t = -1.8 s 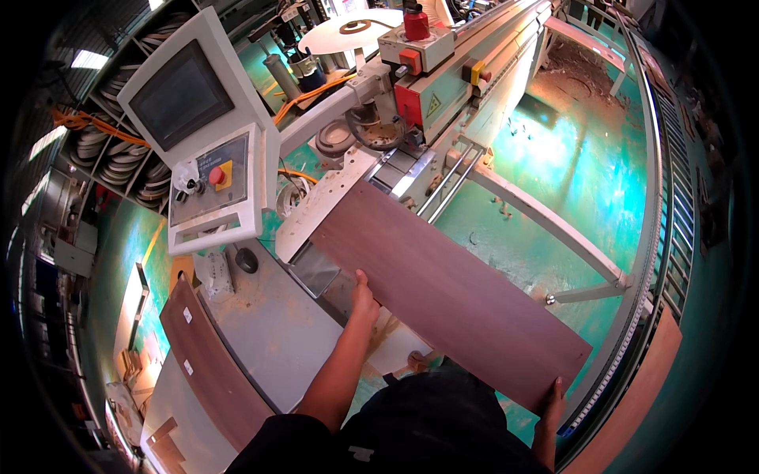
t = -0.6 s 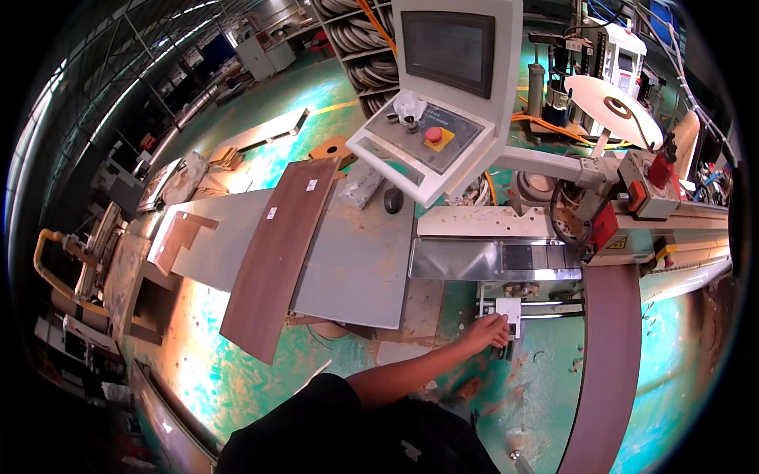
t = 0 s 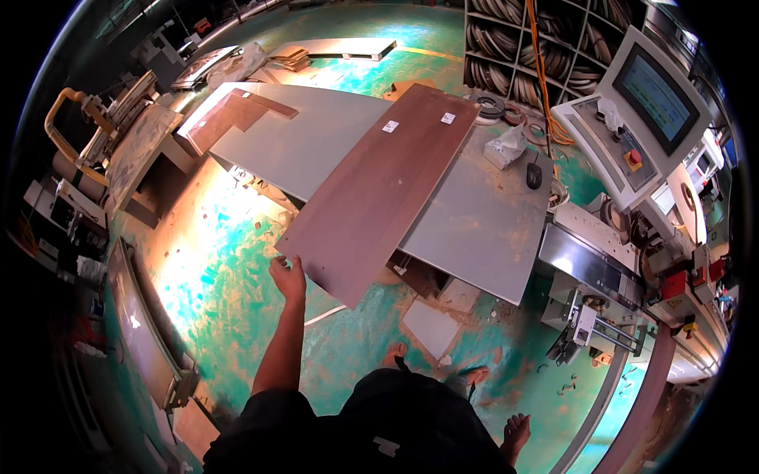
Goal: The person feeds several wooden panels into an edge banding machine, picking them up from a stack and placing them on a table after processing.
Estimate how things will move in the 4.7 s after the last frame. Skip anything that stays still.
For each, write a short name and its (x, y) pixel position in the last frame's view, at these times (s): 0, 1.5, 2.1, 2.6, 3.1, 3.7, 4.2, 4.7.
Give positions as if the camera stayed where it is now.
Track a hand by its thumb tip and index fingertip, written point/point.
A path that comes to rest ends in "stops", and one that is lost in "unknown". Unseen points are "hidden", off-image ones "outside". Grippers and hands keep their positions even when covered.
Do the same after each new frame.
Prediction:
long brown wooden plank: (398, 196) (455, 234) (474, 327) (500, 360) (526, 373) (529, 387) (555, 399) (582, 374)
long brown wooden plank: (347, 184) (358, 200) (365, 181) stops
left hand: (296, 257)/(285, 259) (315, 275)/(312, 275) (446, 269)/(458, 280) (487, 316)/(495, 321) (538, 339)/(531, 346) (524, 315)/(541, 340) (559, 304)/(560, 317) (569, 298)/(561, 308)
right hand: (532, 415)/(519, 417) (476, 362)/(481, 364) outside outside outside outside outside outside

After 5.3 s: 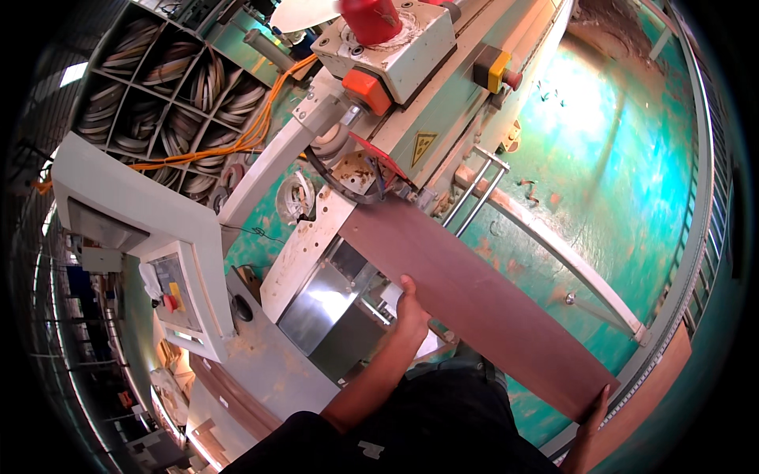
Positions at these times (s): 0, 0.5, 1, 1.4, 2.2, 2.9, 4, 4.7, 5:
long brown wooden plank: (480, 302) (536, 263) (581, 183) (644, 42) stops
long brown wooden plank: (225, 401) (225, 401) (225, 401) (225, 401) outside (346, 404) (440, 398) (484, 325) (513, 289)
left hand: (405, 275)/(425, 275) (448, 221)/(463, 225) (442, 237)/(450, 243) (307, 431)/(311, 430) (336, 472)/(345, 472) (298, 424)/(319, 410) (361, 301)/(381, 295) (383, 259)/(403, 262) (409, 230)/(427, 236)
right hand: (610, 389)/(600, 379) (640, 346)/(631, 339) (663, 289)/(657, 287) (640, 268)/(660, 266) outside/(325, 469) outside/(495, 456) (568, 428)/(567, 412) (610, 387)/(606, 376) (630, 362)/(626, 352)

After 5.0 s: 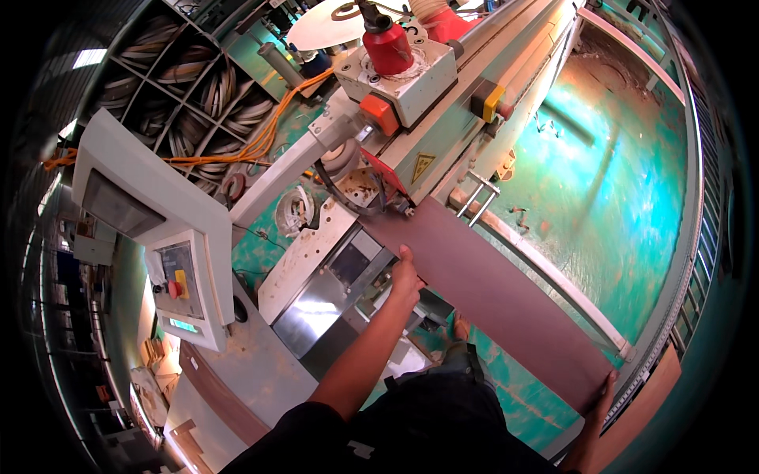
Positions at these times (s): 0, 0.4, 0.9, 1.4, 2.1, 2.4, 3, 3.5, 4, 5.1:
long brown wooden plank: (498, 296) (548, 252) (635, 68) stops
wide brown wooden panel: (219, 401) (219, 401) (219, 401) (245, 441) (260, 461) (256, 460) (346, 462) (418, 440) (423, 390) (499, 296)
left hand: (404, 244)/(420, 252) (440, 205)/(451, 217) (306, 382)/(311, 382) (292, 461)/(298, 461) (355, 461)/(367, 453) outside (303, 425)/(324, 412) (360, 378)/(374, 370) (354, 338)/(373, 335) (429, 272)/(447, 281)
right hand: (615, 376)/(611, 368) (642, 330)/(631, 328) (615, 309)/(634, 300) (437, 400)/(440, 385) (370, 455)/(345, 451) (377, 469)/(364, 464) outside/(529, 454) (538, 468)/(538, 453) (540, 436)/(539, 423) (614, 361)/(607, 353)

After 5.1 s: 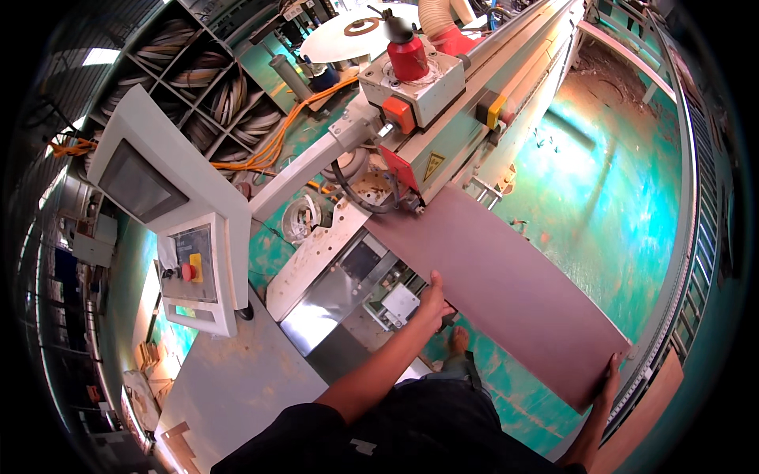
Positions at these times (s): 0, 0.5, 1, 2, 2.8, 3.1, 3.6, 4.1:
wide brown wooden panel: (504, 290) (537, 245) hidden hidden hidden hidden hidden hidden
narrow brown wooden strip: (174, 431) (174, 431) (174, 431) (174, 431) (193, 455) outside outside outside
left hand: (437, 270)/(453, 281) (444, 299)/(449, 313) (367, 438)/(373, 435) outside outside outside/(280, 471) (291, 442)/(304, 433) (445, 445)/(461, 437)
right hand: (618, 357)/(609, 351) (627, 302)/(643, 297) (318, 394)/(310, 385) (199, 425)/(192, 417) (243, 449)/(228, 436) outside/(296, 472) outside outside/(485, 472)

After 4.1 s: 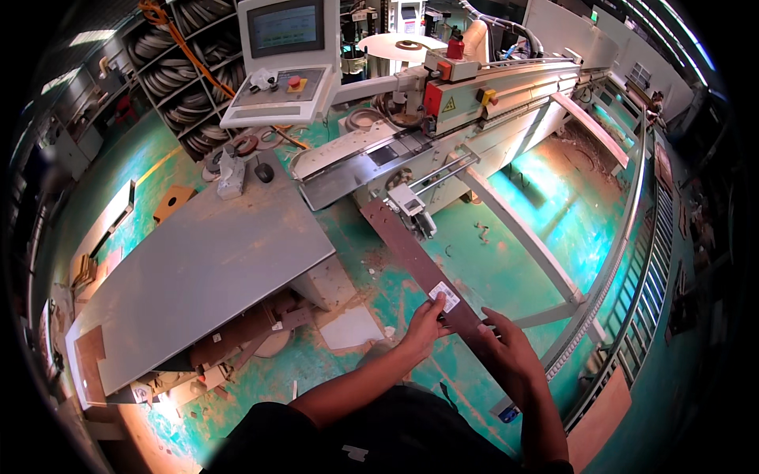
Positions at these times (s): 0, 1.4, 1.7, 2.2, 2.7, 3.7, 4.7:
narrow brown wooden strip: (448, 299) (432, 175) (428, 181) (426, 175) (420, 163) (461, 148) (521, 145)
left hand: (439, 294)/(450, 299) (398, 196)/(397, 205) (396, 188)/(401, 202) (410, 179)/(405, 195) (403, 181)/(403, 194) (446, 164)/(444, 182) (437, 197)/(432, 205)
right hand: (482, 331)/(484, 319) (454, 205)/(463, 215) (445, 209)/(456, 218) (441, 206)/(451, 217) (413, 177)/(421, 191) (454, 156)/(462, 170) (458, 166)/(454, 177)

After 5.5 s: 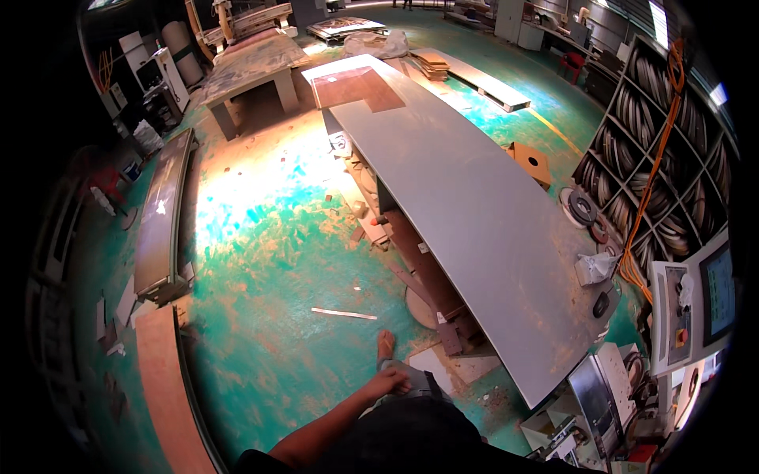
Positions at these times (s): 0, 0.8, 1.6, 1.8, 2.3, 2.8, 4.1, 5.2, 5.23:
L-shaped brown wooden panel: (353, 89) (353, 89) (353, 89) (353, 91) (338, 113) (326, 172) (426, 280) outside outside
left hand: (404, 373)/(406, 379) (282, 347)/(289, 350) (223, 252)/(228, 256) (226, 232)/(230, 238) (240, 141)/(242, 147) (313, 132)/(313, 143) (394, 245)/(394, 263) (526, 428)/(516, 439) (530, 428)/(519, 439)
right hand: (475, 421)/(466, 426) (320, 215)/(319, 224) (324, 112)/(324, 123) (334, 108)/(333, 115) (339, 150)/(339, 155) (353, 200)/(354, 212) (367, 346)/(368, 349) outside outside

